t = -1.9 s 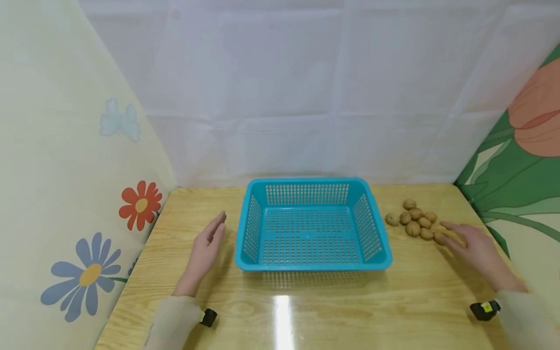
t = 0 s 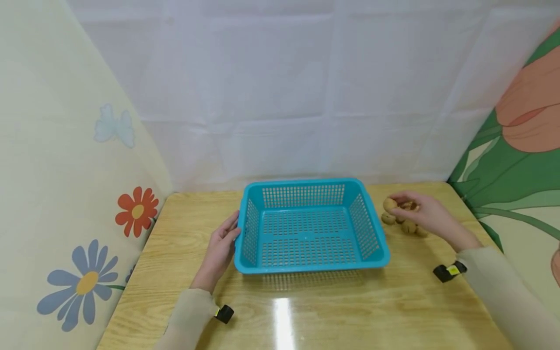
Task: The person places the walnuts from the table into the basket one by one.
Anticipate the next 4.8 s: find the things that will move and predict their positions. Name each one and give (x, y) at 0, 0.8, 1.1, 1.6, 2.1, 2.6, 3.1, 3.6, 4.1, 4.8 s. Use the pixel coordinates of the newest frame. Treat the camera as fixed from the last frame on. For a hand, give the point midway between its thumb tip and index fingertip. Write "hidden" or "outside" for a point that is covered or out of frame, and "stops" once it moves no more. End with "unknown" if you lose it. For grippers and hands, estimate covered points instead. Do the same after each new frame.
brown walnut: (390, 205) (322, 197) (300, 203) (277, 216) (274, 216) (265, 217) stops
right hand: (380, 204) (311, 198) (289, 205) (264, 215) (262, 216) (283, 207) (326, 201) (372, 208) (402, 217) (398, 227)

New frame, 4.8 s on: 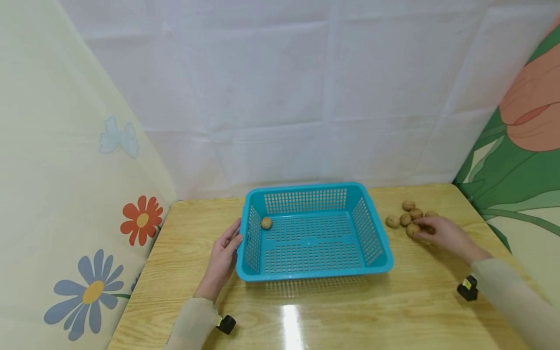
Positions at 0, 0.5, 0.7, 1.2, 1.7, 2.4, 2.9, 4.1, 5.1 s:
brown walnut: (413, 230) (409, 225) (403, 222) (380, 206) (337, 202) (296, 213) (283, 222) (278, 223) (278, 223)
right hand: (403, 230) (398, 225) (394, 220) (370, 206) (328, 205) (286, 215) (271, 222) (303, 209) (393, 217)

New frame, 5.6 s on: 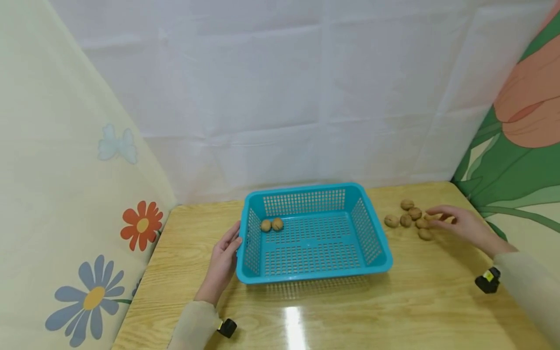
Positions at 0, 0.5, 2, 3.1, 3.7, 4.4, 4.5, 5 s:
brown walnut: (431, 219) (430, 218) (415, 214) (348, 199) (311, 204) (291, 222) stops
right hand: (419, 217) (423, 219) (407, 213) (337, 200) (301, 205) (279, 223) stops

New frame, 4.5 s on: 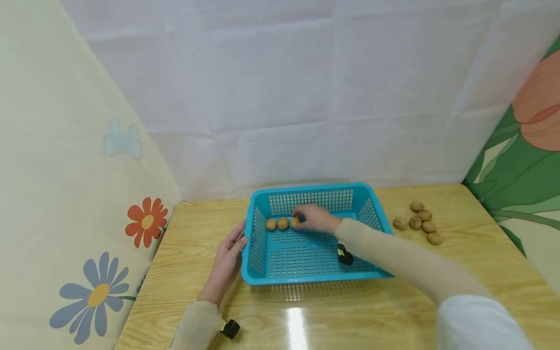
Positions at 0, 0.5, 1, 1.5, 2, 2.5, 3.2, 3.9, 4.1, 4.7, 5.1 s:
brown walnut: (424, 215) (424, 215) (424, 215) (424, 215) (424, 215) (425, 216) (425, 215) (411, 207) (401, 203) (353, 198) (327, 202)
right hand: (283, 223) (286, 220) (308, 206) (362, 203) (412, 208) (419, 213) (416, 211) (401, 205) (391, 199) (342, 198) (316, 203)

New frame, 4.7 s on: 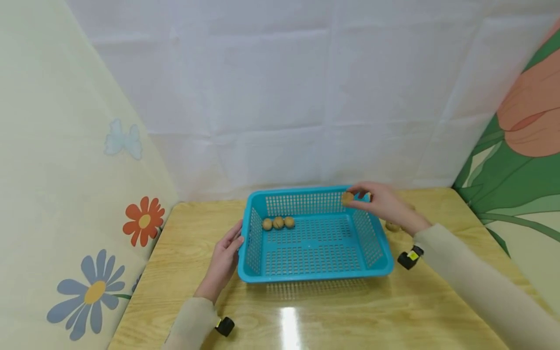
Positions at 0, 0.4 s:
brown walnut: (347, 198) (322, 203)
right hand: (337, 198) (311, 203)

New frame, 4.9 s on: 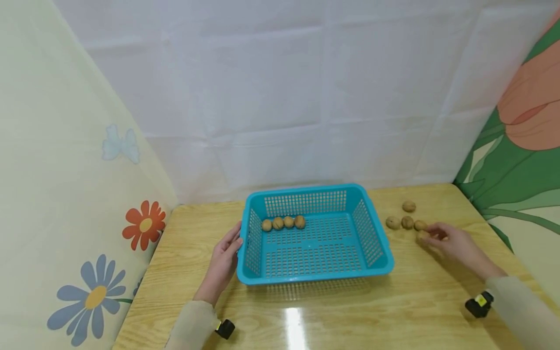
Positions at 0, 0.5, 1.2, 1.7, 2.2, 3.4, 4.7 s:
brown walnut: (423, 236) (406, 221) (344, 206) (315, 211) (312, 222) stops
right hand: (414, 235) (395, 218) (334, 206) (304, 213) (300, 221) (330, 210) (414, 225)

